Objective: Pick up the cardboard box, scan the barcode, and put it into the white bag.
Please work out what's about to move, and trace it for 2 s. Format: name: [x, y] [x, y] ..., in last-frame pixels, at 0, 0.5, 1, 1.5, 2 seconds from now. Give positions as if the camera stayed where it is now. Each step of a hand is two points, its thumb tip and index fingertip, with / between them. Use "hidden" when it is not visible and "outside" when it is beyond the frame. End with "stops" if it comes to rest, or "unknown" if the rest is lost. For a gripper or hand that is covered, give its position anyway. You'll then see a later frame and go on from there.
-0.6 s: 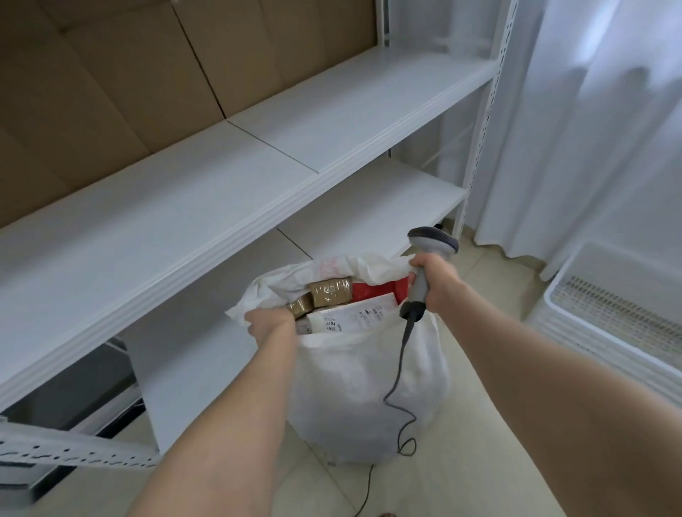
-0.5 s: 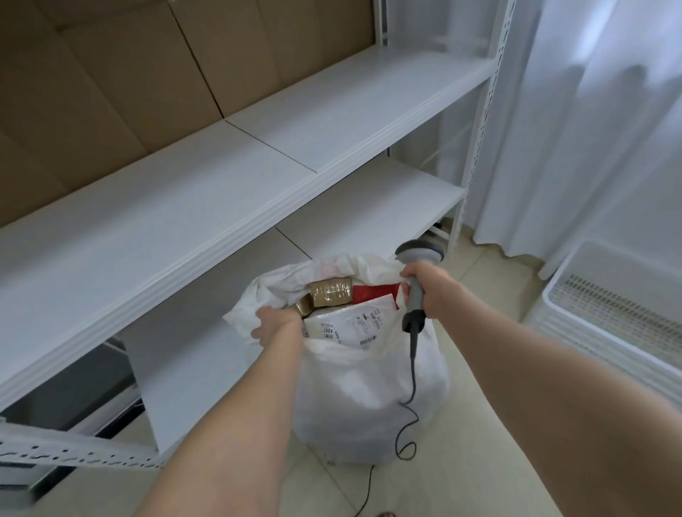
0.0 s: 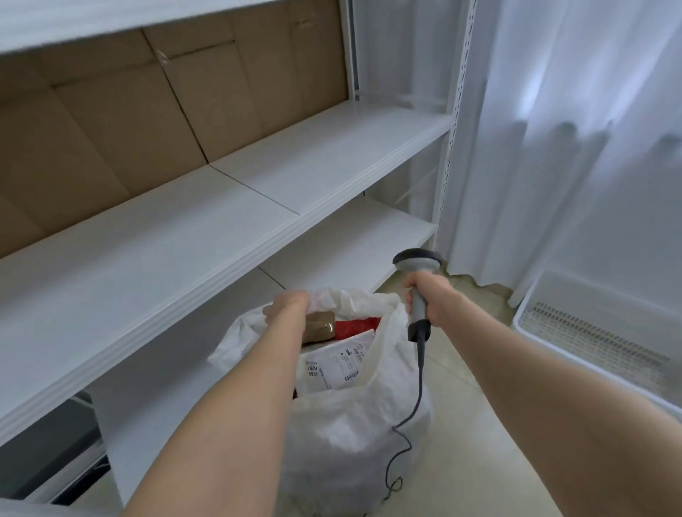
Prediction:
gray corded barcode scanner: [419, 288] [508, 230] [516, 191] [451, 195] [411, 218]
left hand: [303, 301]/[294, 305] [422, 233]/[413, 235] [465, 201]/[463, 198] [437, 204]/[437, 202] [405, 222]/[406, 222]
right hand: [404, 290]/[406, 288] [493, 232]/[499, 229] [510, 194]/[511, 192] [444, 197]/[449, 198] [410, 218]/[406, 219]

